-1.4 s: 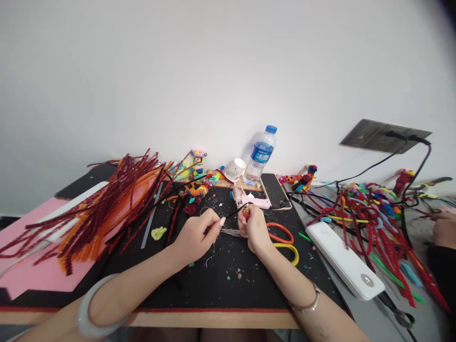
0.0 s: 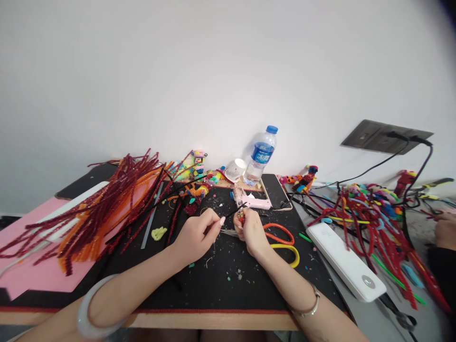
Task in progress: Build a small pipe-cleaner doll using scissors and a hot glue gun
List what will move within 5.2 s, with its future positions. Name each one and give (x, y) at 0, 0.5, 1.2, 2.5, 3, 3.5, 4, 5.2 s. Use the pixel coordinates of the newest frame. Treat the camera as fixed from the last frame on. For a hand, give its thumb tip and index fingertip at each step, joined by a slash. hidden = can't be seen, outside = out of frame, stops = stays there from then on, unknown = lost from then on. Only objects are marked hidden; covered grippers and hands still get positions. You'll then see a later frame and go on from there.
red lighter: (242, 219) (249, 215) (247, 216) (246, 215) (244, 215) (239, 217) (239, 217) (229, 213)
black pipe cleaner: (228, 216) (222, 209) (212, 206) (218, 207) (219, 206) (220, 208) (220, 207) (213, 198)
left hand: (219, 222)/(214, 230) (215, 213)/(211, 225) (208, 201)/(206, 216) (215, 204)/(212, 219) (217, 203)/(213, 219) (218, 204)/(215, 219) (218, 204)/(216, 220) (209, 200)/(209, 209)
right hand: (239, 210)/(241, 226) (251, 201)/(246, 221) (249, 202)/(245, 222) (247, 203)/(244, 220) (243, 208)/(242, 221) (240, 209)/(240, 223) (240, 205)/(240, 222) (232, 215)/(224, 202)

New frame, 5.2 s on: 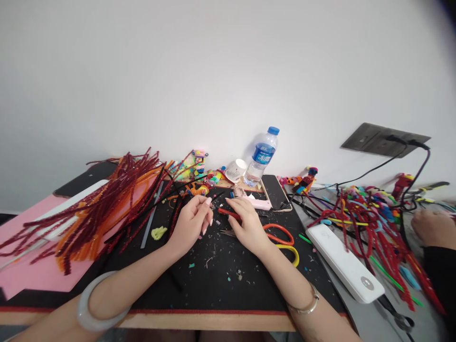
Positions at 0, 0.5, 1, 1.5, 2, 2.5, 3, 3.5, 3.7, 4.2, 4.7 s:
red lighter: (229, 214) (226, 218) (225, 213) (239, 202) (245, 216) (244, 215) (244, 215) (243, 216) (243, 217) (244, 215) (247, 213)
black pipe cleaner: (214, 198) (215, 199) (213, 197) (213, 198) (226, 209) stops
left hand: (211, 200)/(210, 209) (212, 201)/(210, 211) (209, 199)/(209, 207) (208, 198)/(207, 204) (214, 213)/(217, 215) (215, 216)/(218, 218) (216, 215)/(219, 219) (217, 216)/(220, 221) stops
right hand: (233, 215)/(225, 202) (228, 218)/(224, 213) (231, 217)/(224, 212) (240, 204)/(235, 200) (246, 203)/(243, 222) (243, 207)/(242, 222) (242, 208)/(243, 222) (241, 210)/(242, 223) (241, 210)/(241, 224) (242, 210)/(244, 223) (248, 201)/(247, 221)

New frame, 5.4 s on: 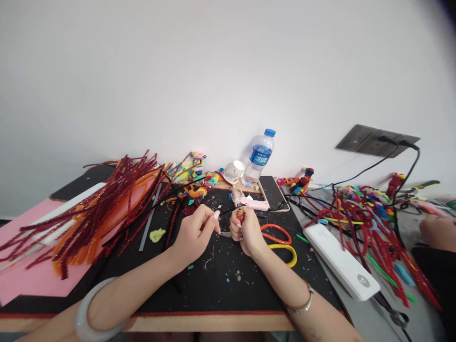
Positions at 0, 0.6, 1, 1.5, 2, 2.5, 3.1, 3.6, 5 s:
red lighter: (241, 217) (240, 217) (238, 217) (240, 214) (237, 216) (237, 215) (237, 216) (238, 216) (236, 205)
black pipe cleaner: (223, 212) (223, 212) (222, 211) (212, 204) (217, 207) (217, 206) (219, 207) (219, 206) (207, 193)
left hand: (216, 216)/(214, 227) (216, 216)/(214, 227) (216, 215)/(214, 225) (208, 202)/(207, 216) (213, 204)/(212, 219) (214, 204)/(213, 219) (216, 205)/(215, 220) (216, 204)/(215, 219) (203, 195)/(203, 207)
right hand: (238, 208)/(240, 223) (237, 211)/(239, 224) (236, 208)/(238, 225) (242, 203)/(241, 222) (237, 209)/(236, 223) (238, 204)/(236, 222) (237, 209)/(237, 223) (236, 210)/(236, 223) (240, 202)/(231, 212)

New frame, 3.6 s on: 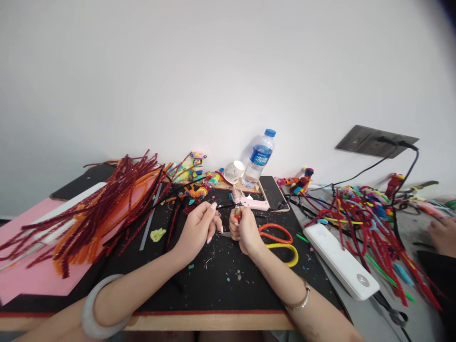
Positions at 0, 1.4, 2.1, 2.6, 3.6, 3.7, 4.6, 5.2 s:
red lighter: (238, 217) (236, 205) (231, 217) stops
scissors with yellow and orange handles: (266, 242) (266, 242) (266, 242) (266, 242) (271, 251) (269, 246) (244, 229) (242, 224)
black pipe cleaner: (219, 206) (208, 193) (209, 191) (209, 190) (213, 200) (215, 201) (218, 218) (216, 221)
left hand: (217, 204)/(215, 219) (203, 195)/(204, 207) (204, 196)/(204, 203) (203, 196)/(202, 202) (205, 203)/(206, 210) (206, 206)/(207, 213) (208, 222)/(209, 232) (207, 226)/(207, 236)
right hand: (236, 210)/(237, 223) (240, 202)/(231, 212) (256, 198)/(250, 201) (259, 211)/(254, 211) (266, 242)/(272, 259) (266, 240)/(266, 256) (243, 240)/(258, 260) (243, 242)/(257, 264)

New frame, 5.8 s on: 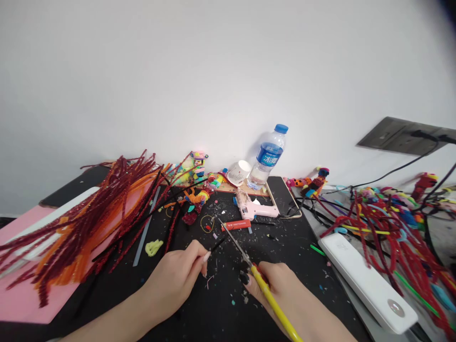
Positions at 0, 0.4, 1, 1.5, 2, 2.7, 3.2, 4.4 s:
scissors with yellow and orange handles: (253, 270) (254, 271) (257, 270) (255, 268) (254, 267) (247, 260) (245, 258) (252, 261)
black pipe cleaner: (214, 248) (210, 249) (210, 247) (210, 249) (209, 250) (205, 253) (205, 251) (200, 247)
left hand: (202, 255)/(203, 268) (199, 257)/(200, 270) (199, 257)/(201, 269) (198, 258)/(200, 270) (197, 259)/(199, 271) (197, 263)/(192, 279) (197, 261)/(193, 275) (194, 257)/(189, 274)
right hand: (249, 274)/(257, 295) (249, 279)/(260, 298) (251, 281)/(257, 295) (250, 278)/(253, 288) (248, 275)/(254, 290) (236, 264)/(261, 287) (233, 261)/(264, 286) (247, 271)/(268, 295)

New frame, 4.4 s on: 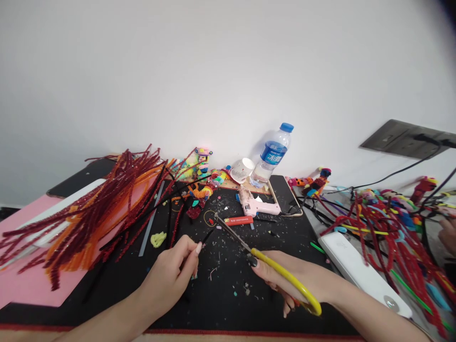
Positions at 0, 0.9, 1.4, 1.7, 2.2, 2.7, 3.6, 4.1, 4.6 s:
scissors with yellow and orange handles: (256, 255) (246, 256) (245, 256) (244, 256) (244, 256) (263, 254) (258, 246) stops
black pipe cleaner: (204, 240) (205, 241) (206, 240) (205, 241) (205, 241) (205, 241) (182, 194) (179, 190) hidden
short snipped piece of black pipe cleaner: hidden hidden hidden hidden hidden hidden (220, 224) (216, 219) (228, 206)
left hand: (198, 250)/(194, 265) (198, 250)/(194, 266) (199, 250)/(195, 266) (198, 249)/(194, 265) (199, 249)/(193, 266) (198, 250)/(194, 264) (177, 197)/(177, 205) (177, 196)/(167, 207) (218, 209)/(220, 205)
right hand: (251, 263)/(270, 287) (238, 263)/(256, 282) (236, 266)/(255, 282) (238, 267)/(256, 282) (237, 265)/(262, 283) (266, 266)/(280, 266) (227, 217)/(222, 221) (223, 216)/(221, 221) (237, 206)/(233, 209)

